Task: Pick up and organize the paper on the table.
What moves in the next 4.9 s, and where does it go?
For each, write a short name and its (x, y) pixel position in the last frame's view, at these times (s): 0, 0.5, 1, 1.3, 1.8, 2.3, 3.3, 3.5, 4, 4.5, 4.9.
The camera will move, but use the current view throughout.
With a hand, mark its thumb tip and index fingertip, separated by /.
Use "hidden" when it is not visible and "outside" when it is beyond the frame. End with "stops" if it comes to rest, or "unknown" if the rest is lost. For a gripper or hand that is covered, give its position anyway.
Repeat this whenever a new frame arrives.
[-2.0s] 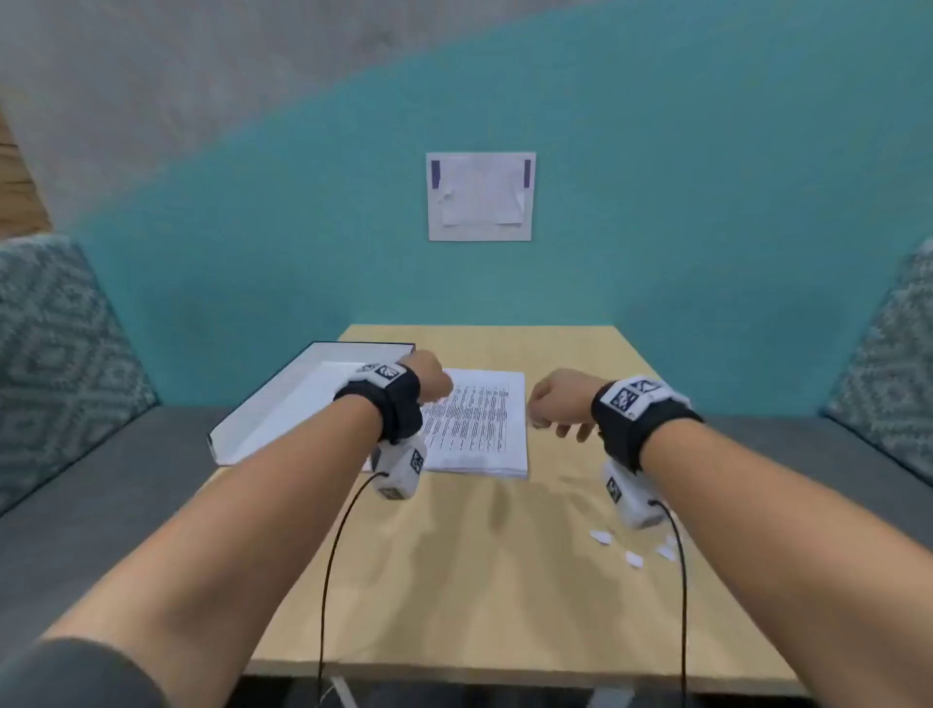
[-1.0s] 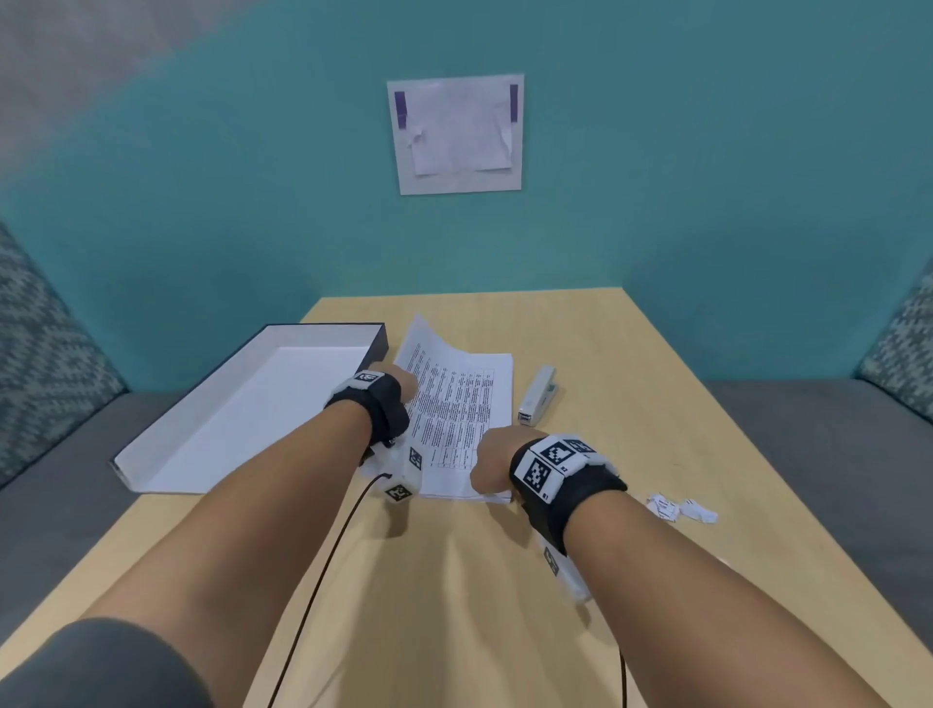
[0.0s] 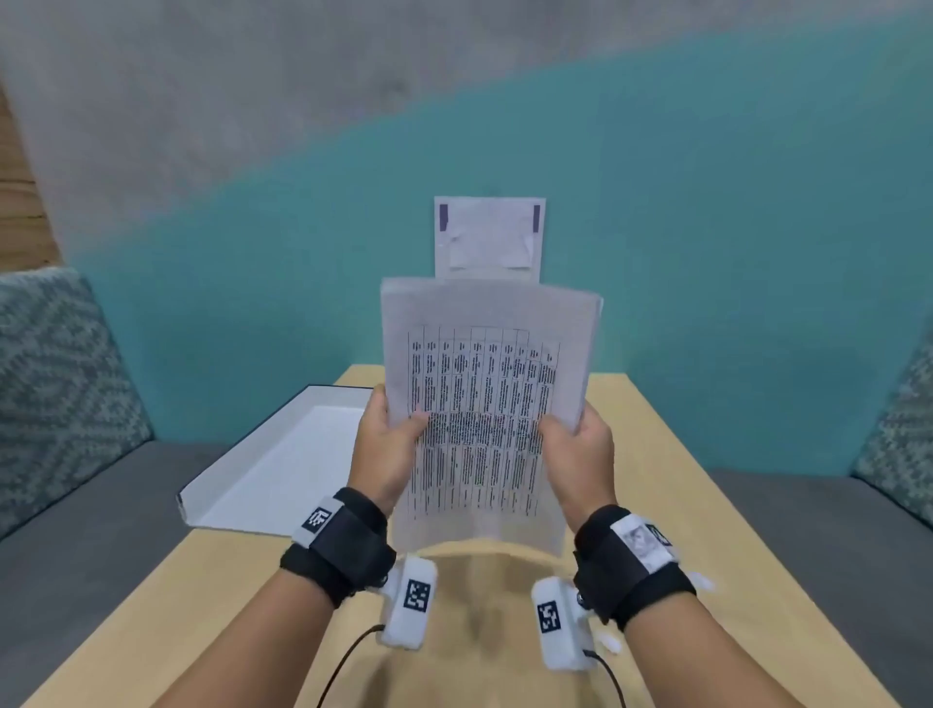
stack of printed paper: (484, 419) (481, 435) (478, 433) (482, 412) (478, 436) (514, 443) (522, 429) (517, 424) (490, 405) (484, 425) (439, 390)
left hand: (421, 418)/(422, 386) (421, 434)/(420, 409) (425, 455)/(421, 427) (406, 411)/(408, 398) (434, 386)/(434, 349) (425, 431)/(418, 409) (445, 409)/(393, 339) (478, 385)/(479, 363) (437, 391)/(438, 367) (438, 443)/(435, 416) (393, 394)/(390, 370)
right hand: (550, 422)/(539, 412) (548, 437)/(539, 419) (537, 459)/(532, 439) (555, 403)/(626, 364) (571, 409)/(567, 404) (605, 440)/(603, 428) (597, 379)/(590, 376) (564, 340)/(562, 335) (550, 388)/(553, 368) (541, 450)/(532, 430) (578, 416)/(563, 412)

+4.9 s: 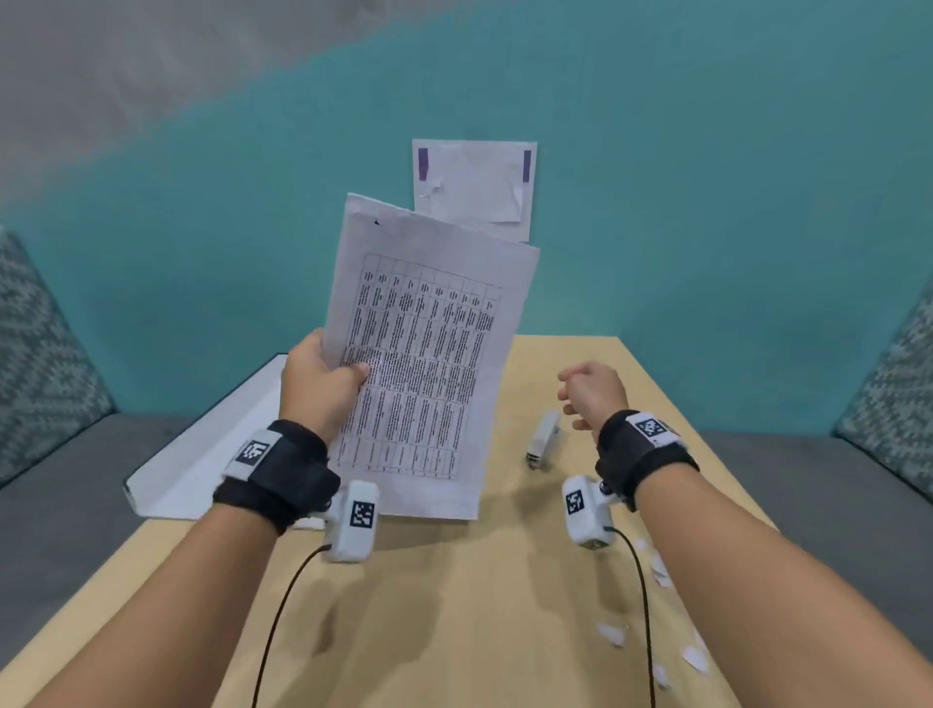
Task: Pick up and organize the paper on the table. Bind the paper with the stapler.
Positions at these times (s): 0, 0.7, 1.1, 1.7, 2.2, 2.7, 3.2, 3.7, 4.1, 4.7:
stack of printed paper: (420, 362) (423, 386) (472, 408) (517, 428) (530, 438) (539, 440) stops
light grey stapler: (542, 438) (567, 376) (654, 208) (695, 181) (692, 166) (694, 150) (695, 150) (674, 164) (669, 177) (659, 191)
left hand: (366, 367)/(362, 339) (375, 380)/(376, 352) (415, 390)/(420, 357) (461, 396)/(473, 359) (483, 398)/(494, 361) (484, 395)/(503, 359) (484, 396)/(504, 365) (487, 404)/(504, 370) (487, 401)/(505, 368) (487, 398)/(503, 361)
right hand: (576, 386)/(559, 382) (573, 362)/(588, 372) (683, 200)/(676, 205) (748, 118)/(714, 134) (733, 98)/(687, 126) (736, 90)/(681, 126) (739, 94)/(708, 148) (720, 98)/(688, 163) (702, 102)/(679, 166) (683, 116)/(679, 176)

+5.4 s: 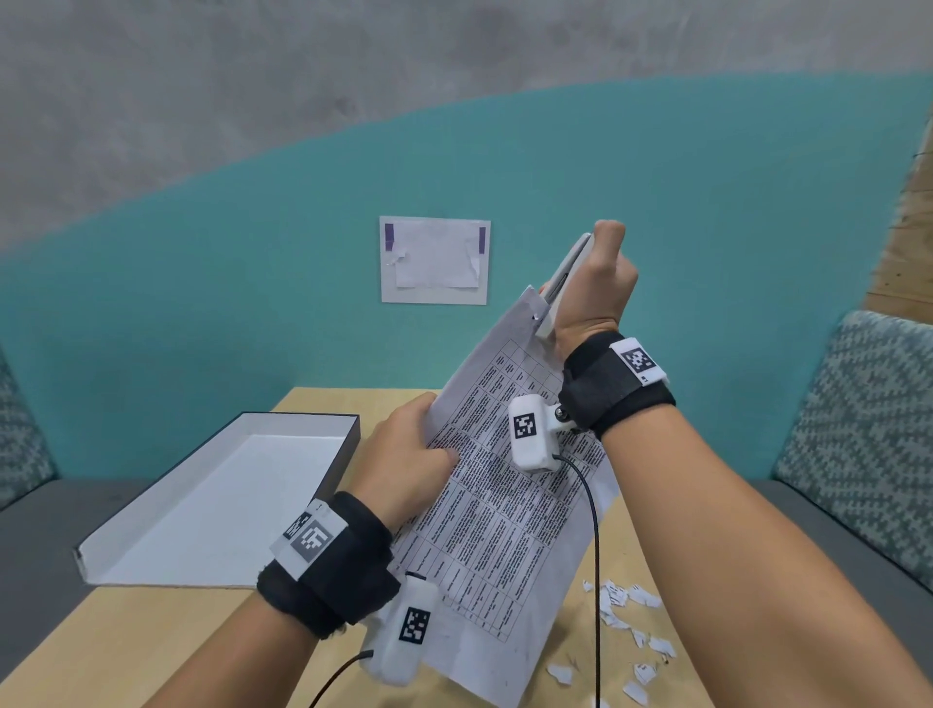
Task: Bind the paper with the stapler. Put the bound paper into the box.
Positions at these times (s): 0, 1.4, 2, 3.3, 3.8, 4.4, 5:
stack of printed paper: (496, 496) (487, 491) (500, 494) (427, 504) (396, 518) (408, 487) (307, 441)
light grey stapler: (564, 280) (541, 286) (564, 272) (562, 368) (534, 498) (533, 528) (533, 528)
left hand: (453, 453)/(463, 419) (433, 451)/(443, 426) (448, 454)/(461, 422) (377, 469)/(388, 445) (342, 476)/(355, 452) (352, 467)/(357, 437) (235, 452)/(233, 447)
right hand: (590, 222)/(588, 271) (554, 222)/(538, 259) (592, 203)/(572, 259) (570, 320)/(562, 338) (518, 464)/(539, 477) (518, 429)/(514, 469) (388, 469)/(376, 460)

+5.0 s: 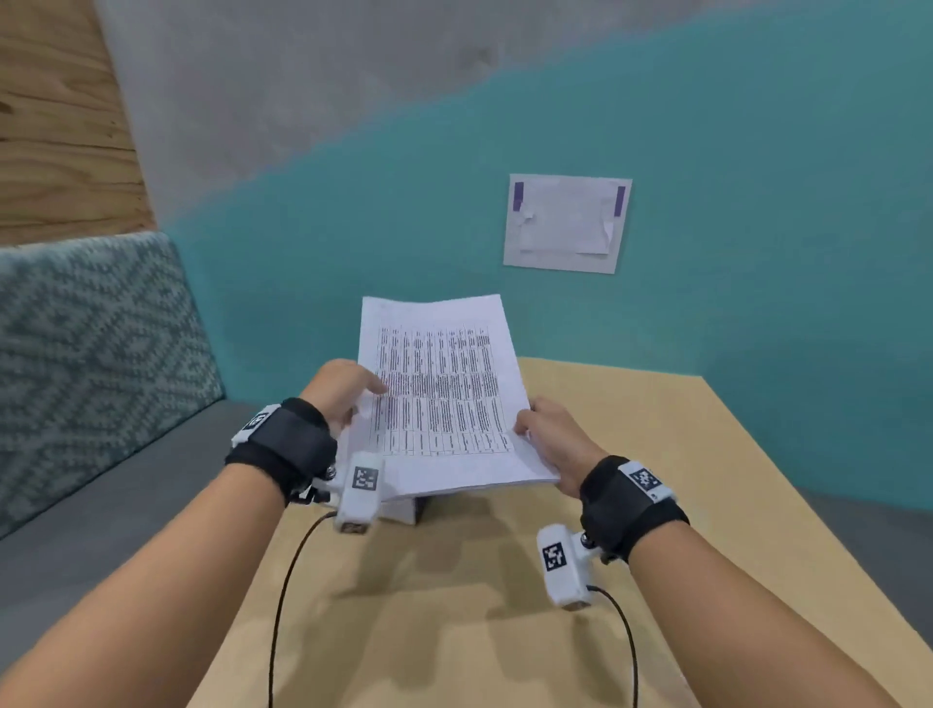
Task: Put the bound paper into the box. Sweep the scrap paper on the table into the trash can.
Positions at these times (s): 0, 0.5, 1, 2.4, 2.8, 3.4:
stack of printed paper: (440, 394) (357, 434) (376, 428) (391, 429) stops
left hand: (383, 396)/(380, 391) (292, 437)/(295, 432) (304, 409)/(314, 412) unknown
right hand: (519, 432)/(508, 422) (422, 448)/(412, 441) (398, 455)/(400, 442) unknown

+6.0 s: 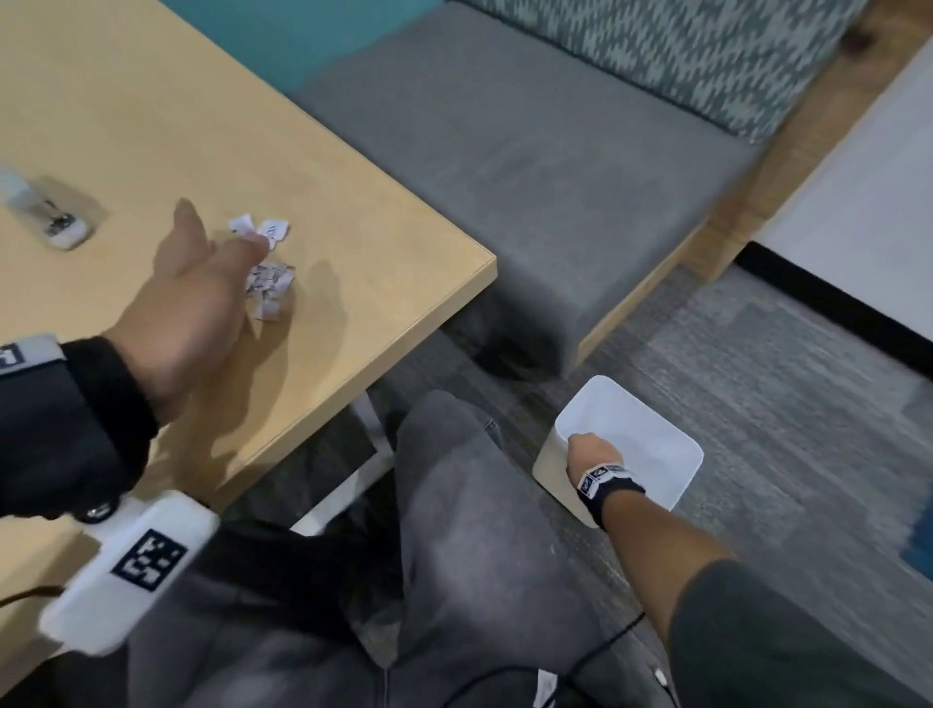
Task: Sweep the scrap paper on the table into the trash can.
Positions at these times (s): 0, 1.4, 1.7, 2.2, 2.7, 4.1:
white paper scraps: (264, 269) (314, 226) (385, 235) (371, 274) (396, 241) hidden
white plastic trash can: (622, 450) (522, 414) (503, 416) (514, 414) (555, 430) (555, 406)
left hand: (253, 221)/(187, 201) (318, 246)/(293, 246) (402, 256)/(391, 261) (271, 343)/(197, 309) (519, 296)/(474, 244) (551, 324)/(534, 294)
right hand: (583, 450)/(575, 449) (546, 393)/(531, 414) (534, 392)/(510, 401) (537, 378)/(512, 389) (554, 387)/(529, 386) (569, 375)/(543, 382)

